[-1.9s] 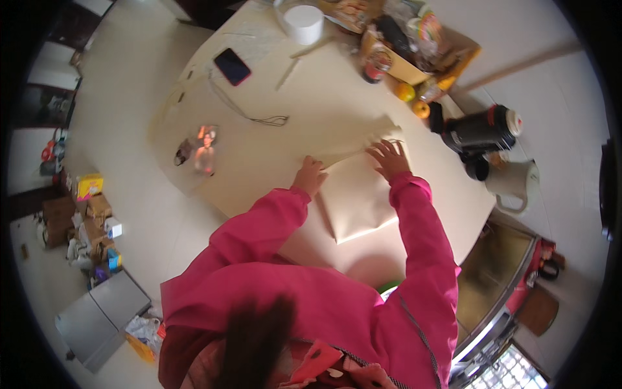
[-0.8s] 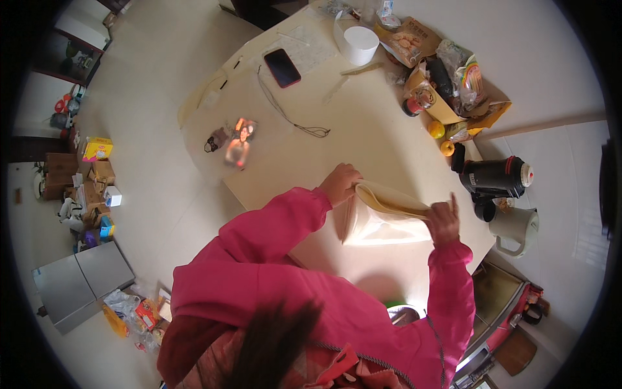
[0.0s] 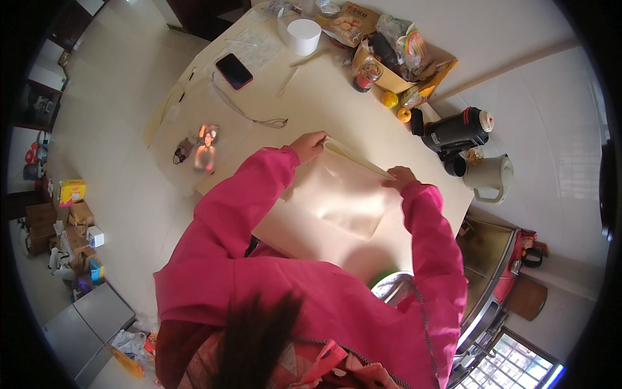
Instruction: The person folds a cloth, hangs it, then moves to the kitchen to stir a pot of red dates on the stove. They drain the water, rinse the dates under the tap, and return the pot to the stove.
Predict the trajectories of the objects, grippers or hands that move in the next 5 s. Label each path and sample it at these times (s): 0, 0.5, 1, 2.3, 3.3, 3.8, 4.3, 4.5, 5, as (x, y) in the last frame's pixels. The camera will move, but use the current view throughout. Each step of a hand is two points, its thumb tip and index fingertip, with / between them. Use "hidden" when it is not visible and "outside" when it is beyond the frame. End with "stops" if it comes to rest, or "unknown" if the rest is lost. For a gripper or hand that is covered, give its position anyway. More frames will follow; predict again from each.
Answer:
cream folded cloth mat: (342, 190) (341, 184) (333, 195) (323, 201) (328, 217) (343, 234) (372, 251) (395, 284) (401, 312)
translucent drawstring bag: (216, 134) (216, 134) (216, 134) (216, 134) (216, 134) (220, 133) (279, 219) (325, 288) (376, 297)
left hand: (321, 147)/(329, 140) (310, 182)/(321, 173) (298, 174)/(298, 162) (240, 109)/(236, 102) (225, 99)/(219, 98) (209, 96)/(208, 95) (265, 133)/(268, 127) (324, 171)/(331, 166) (387, 215)/(408, 212)
right hand: (383, 184)/(387, 179) (374, 172)/(374, 170) (352, 224)/(345, 212) (357, 208)/(346, 195) (335, 231)/(335, 221) (347, 250)/(350, 233) (376, 270)/(378, 249) (400, 308)/(403, 283) (404, 330)/(407, 308)

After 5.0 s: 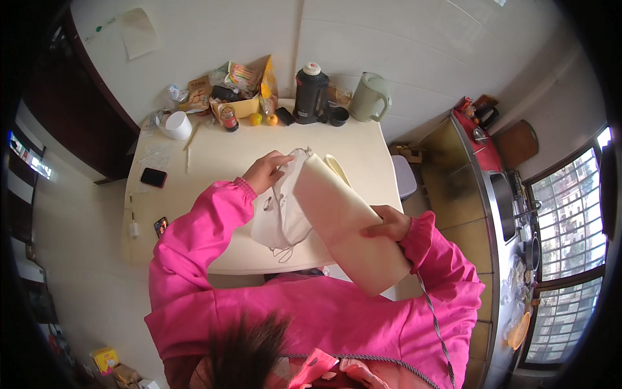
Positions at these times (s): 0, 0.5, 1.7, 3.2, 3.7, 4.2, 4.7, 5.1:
cream folded cloth mat: (348, 222) (345, 237) (295, 203) (274, 168) (277, 126) (260, 153) (233, 180) (228, 163)
translucent drawstring bag: (280, 209) (287, 192) (274, 166) (246, 131) (252, 121) (251, 168) (249, 186) (240, 173)
left hand: (280, 174)/(292, 161) (296, 169)/(312, 154) (263, 207)/(269, 208) (215, 149)/(219, 162) (198, 101)/(200, 113) (203, 82)/(206, 91) (263, 60)/(275, 83) (255, 100)/(260, 100)
right hand: (365, 233)/(353, 217) (358, 240)/(347, 225) (306, 187)/(302, 189) (290, 178)/(295, 174) (319, 121)/(318, 120) (291, 92)/(285, 91) (261, 77)/(254, 58) (259, 83)/(261, 89)

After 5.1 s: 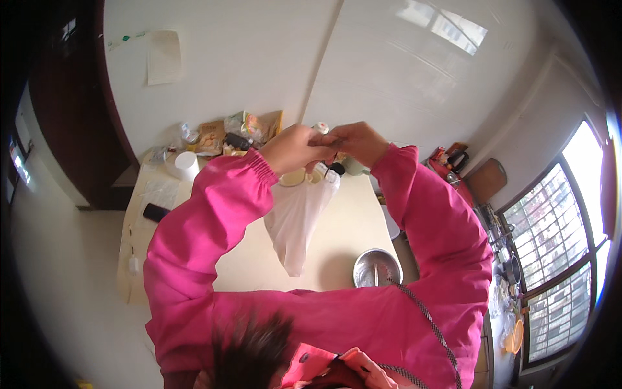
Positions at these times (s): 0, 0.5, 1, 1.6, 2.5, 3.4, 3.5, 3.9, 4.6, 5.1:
cream folded cloth mat: (297, 204) (316, 209) (369, 117) (452, 172) (508, 294) (484, 180) (482, 176) (452, 131) (374, 60) (355, 49)
translucent drawstring bag: (299, 214) (318, 212) (369, 118) (453, 175) (511, 293) (486, 180) (484, 177) (451, 133) (372, 60) (352, 51)
left hand: (334, 157)/(331, 157) (316, 126)/(320, 117) (269, 211)/(272, 211) (272, 270)/(275, 272) (407, 304)/(408, 304) (417, 253)/(417, 252) (418, 253)/(418, 252) (418, 258)/(416, 256) (374, 298)/(367, 298) (364, 301)/(356, 304)
right hand: (328, 143)/(324, 148) (375, 111)/(350, 99) (424, 28)/(425, 15) (530, 112)/(529, 103) (538, 267)/(542, 259) (508, 151)/(508, 147) (505, 145)/(506, 142) (481, 92)/(479, 89) (406, 7)/(406, 8) outside

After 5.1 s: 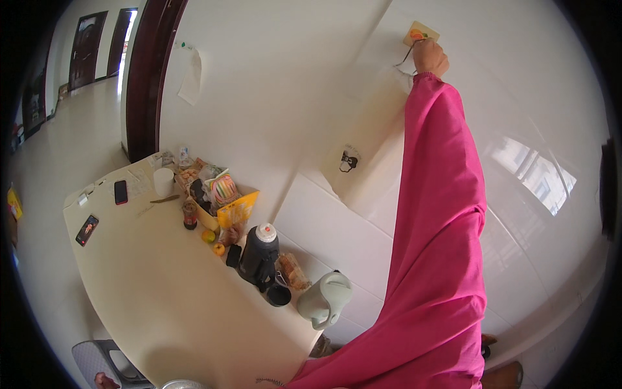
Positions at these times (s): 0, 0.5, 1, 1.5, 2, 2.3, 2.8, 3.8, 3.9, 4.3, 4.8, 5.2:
cream folded cloth mat: (371, 144) (362, 139) (367, 149) (369, 157) (369, 157) hidden hidden hidden hidden hidden hidden hidden
large steel mixing bowl: (185, 385) (185, 385) (185, 385) (185, 385) (185, 385) outside outside hidden hidden hidden hidden hidden
left hand: (106, 377)/(104, 372) (109, 386)/(110, 383) unknown
right hand: (424, 42)/(425, 47) (410, 38)/(420, 37) (413, 55)/(419, 42) (485, 202)/(483, 197) (401, 380)/(397, 380) outside outside unknown

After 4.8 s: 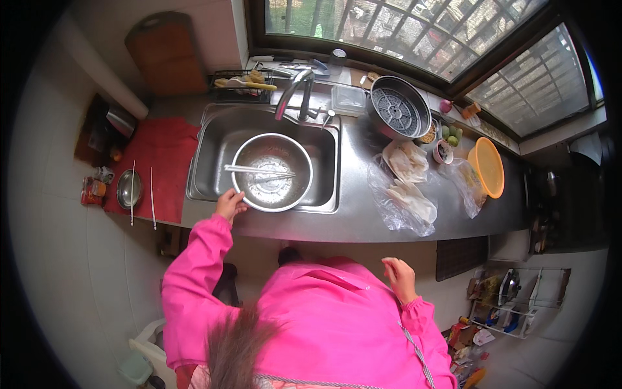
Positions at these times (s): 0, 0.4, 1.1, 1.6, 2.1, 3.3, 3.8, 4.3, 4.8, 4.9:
large steel mixing bowl: (272, 172) (292, 166) stops
pair of white chopsticks: (259, 170) (289, 150) (295, 156) (280, 171) stops
pair of white chopsticks: (143, 195) (143, 195) (143, 195) (143, 195) (143, 188) (375, 226) (435, 279) (394, 262) (432, 295) (445, 303)
left hand: (242, 194)/(242, 196) (267, 175)/(268, 174) (273, 180)/(270, 184) (157, 212)/(156, 214) (142, 211)/(141, 215) (333, 253)/(340, 257) (401, 293)/(404, 293) (348, 260)/(343, 270) (407, 280)/(398, 285) (426, 289)/(418, 295)
right hand: (389, 266)/(387, 263) (397, 279)/(395, 276) (393, 267)/(390, 266) (366, 243)/(363, 241) (360, 239)/(353, 237) (369, 263)/(367, 242) (432, 280)/(422, 278) (397, 261)/(387, 262) (438, 295)/(429, 292) (451, 304)/(442, 300)

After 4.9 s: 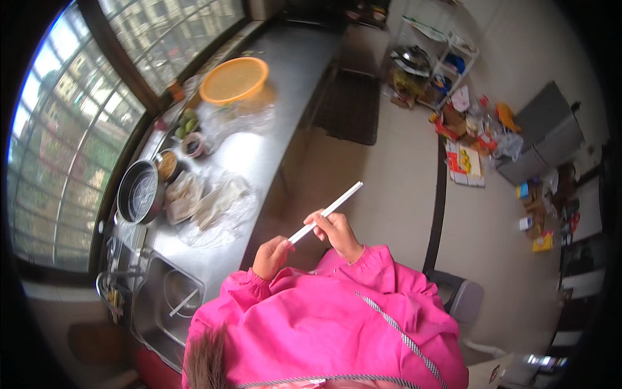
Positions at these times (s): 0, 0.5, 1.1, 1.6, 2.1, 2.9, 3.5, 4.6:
pair of white chopsticks: (326, 213) (403, 145) (393, 76) (386, 43) (389, 27) (387, 36) (372, 44) outside
left hand: (287, 242)/(294, 250) (364, 166)/(365, 175) (369, 83)/(365, 91) (367, 47)/(367, 52) (326, 38)/(329, 43) outside outside outside
right hand: (318, 215)/(310, 225) (397, 145)/(387, 151) (400, 80)/(398, 78) (377, 47)/(377, 46) (384, 31)/(383, 32) (384, 42)/(384, 43) (374, 50)/(373, 52) outside

